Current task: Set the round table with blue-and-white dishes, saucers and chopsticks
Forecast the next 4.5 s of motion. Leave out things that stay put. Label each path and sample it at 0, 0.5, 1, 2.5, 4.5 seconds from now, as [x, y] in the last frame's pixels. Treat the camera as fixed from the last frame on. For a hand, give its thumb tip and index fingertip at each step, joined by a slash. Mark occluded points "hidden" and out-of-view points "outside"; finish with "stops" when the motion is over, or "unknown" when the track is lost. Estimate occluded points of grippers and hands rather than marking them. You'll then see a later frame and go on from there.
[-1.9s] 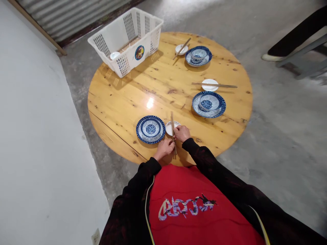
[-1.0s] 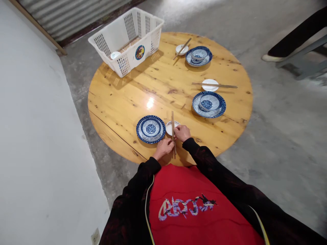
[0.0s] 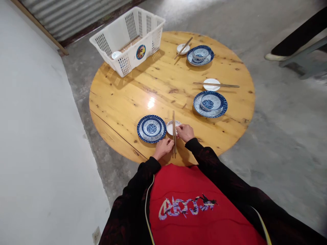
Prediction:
left hand: [172, 141]/[171, 147] [163, 153]/[165, 157] [197, 158]/[199, 159] outside/[325, 91] outside
right hand: [177, 128]/[176, 132] [191, 143]/[190, 146] [207, 158]/[203, 161] outside/[322, 98] unknown

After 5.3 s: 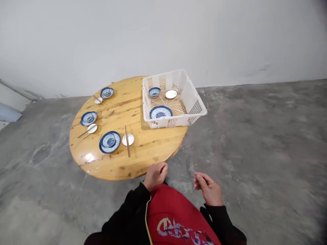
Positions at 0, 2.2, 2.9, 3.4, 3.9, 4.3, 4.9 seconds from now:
blue-and-white plate: [161, 114] [167, 92] [162, 131] [101, 222] [58, 194] [40, 173] [35, 142]
left hand: [165, 167]/[168, 172] [153, 95]/[155, 101] [145, 142]/[149, 144] [78, 244]/[91, 225] [39, 211]/[51, 203] unknown
right hand: [196, 174]/[195, 175] [178, 89]/[180, 93] unknown

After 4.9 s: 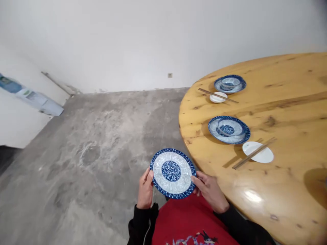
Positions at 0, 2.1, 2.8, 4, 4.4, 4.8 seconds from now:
blue-and-white plate: [172, 173] [225, 36] [291, 38] [307, 60] [319, 58] [321, 59]
left hand: [154, 171]/[156, 164] [224, 29]/[223, 36] [312, 27]/[300, 35] unknown
right hand: [190, 175]/[194, 182] [224, 43]/[220, 48] [277, 41]/[267, 49] [289, 60]/[286, 61] [295, 60]/[297, 58] [299, 60]/[300, 58]

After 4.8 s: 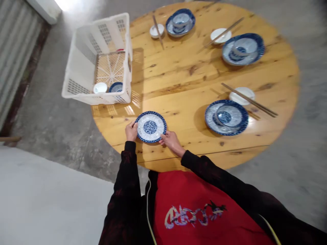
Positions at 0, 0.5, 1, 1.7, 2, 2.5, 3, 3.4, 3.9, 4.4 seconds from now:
left hand: [136, 124]/[138, 124] [136, 124]/[138, 124] [136, 129]/[136, 134] unknown
right hand: [159, 136]/[159, 136] [159, 135]/[159, 136] [158, 134]/[161, 139] [160, 138]/[161, 141] [158, 137]/[160, 142] [187, 151]/[189, 153] outside/[313, 178] outside outside outside

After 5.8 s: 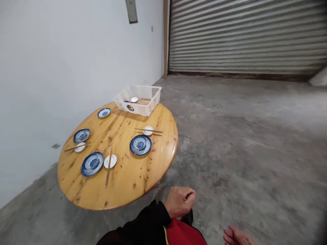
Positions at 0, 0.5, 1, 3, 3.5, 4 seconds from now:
blue-and-white bowl: [127, 102] [127, 102] [127, 102] [129, 105] [149, 89] [195, 159]
left hand: [192, 197]/[197, 202] [204, 160]/[208, 162] [184, 118]/[187, 119] [131, 104]/[131, 105] [151, 90]/[149, 95] [200, 166]/[189, 165]

